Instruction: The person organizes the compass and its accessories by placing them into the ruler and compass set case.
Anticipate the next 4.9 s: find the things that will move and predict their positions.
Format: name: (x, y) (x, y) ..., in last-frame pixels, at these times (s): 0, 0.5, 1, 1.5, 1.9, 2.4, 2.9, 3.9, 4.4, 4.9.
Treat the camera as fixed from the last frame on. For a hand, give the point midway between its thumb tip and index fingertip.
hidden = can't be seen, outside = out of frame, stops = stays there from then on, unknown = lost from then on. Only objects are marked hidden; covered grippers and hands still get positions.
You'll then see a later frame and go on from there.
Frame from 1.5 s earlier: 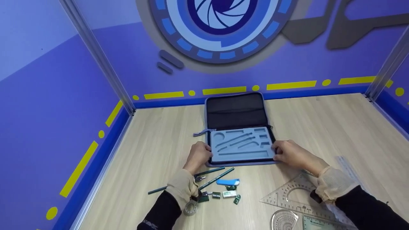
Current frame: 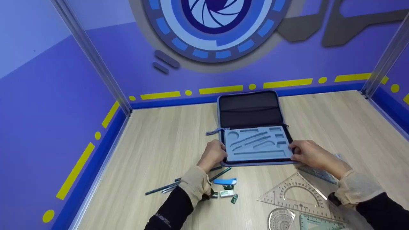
left hand: (223, 155) (224, 155) (224, 156) (229, 152) (213, 157) (197, 170) (195, 173) (204, 173) (202, 172) (200, 169)

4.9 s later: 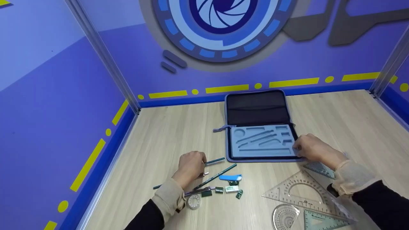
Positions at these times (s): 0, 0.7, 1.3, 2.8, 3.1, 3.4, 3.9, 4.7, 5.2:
dark green pencil: (203, 164) (211, 155) (242, 147) (265, 150) stops
left hand: (206, 165) (214, 156) (244, 146) (267, 151) (266, 149) (265, 149) (265, 146) (218, 157) (211, 177)

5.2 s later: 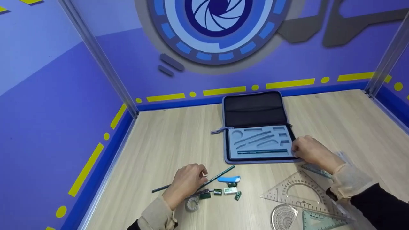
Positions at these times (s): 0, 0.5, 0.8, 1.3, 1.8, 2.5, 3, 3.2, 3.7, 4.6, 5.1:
dark green pencil: (214, 179) (214, 179) (214, 178) (214, 178) (213, 177) (227, 162) (243, 153) (248, 151) (260, 153) stops
left hand: (210, 178) (211, 183) (212, 184) (211, 183) (210, 181) (221, 165) (237, 155) (243, 154) (253, 152) stops

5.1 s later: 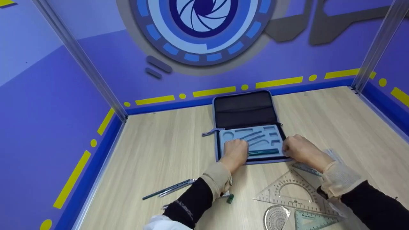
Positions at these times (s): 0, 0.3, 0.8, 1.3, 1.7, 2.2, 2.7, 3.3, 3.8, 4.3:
dark green pencil: (166, 189) (166, 189) (166, 189) (166, 189) (166, 189) (166, 189) (166, 189) (167, 188) (166, 187) (161, 181)
left hand: (246, 154) (246, 153) (248, 155) (224, 148) (198, 152) (177, 176) (159, 190) (160, 194) (160, 193) (155, 188)

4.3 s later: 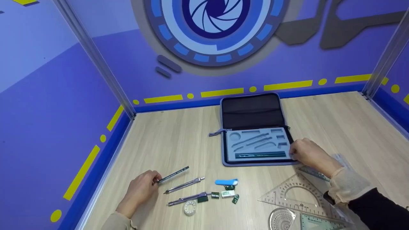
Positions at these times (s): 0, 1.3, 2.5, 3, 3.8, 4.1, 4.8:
dark green pencil: (167, 178) (240, 152) (258, 154) (259, 155) stops
left hand: (161, 185) (229, 154) (253, 156) (254, 156) (252, 156) (245, 153) (230, 167)

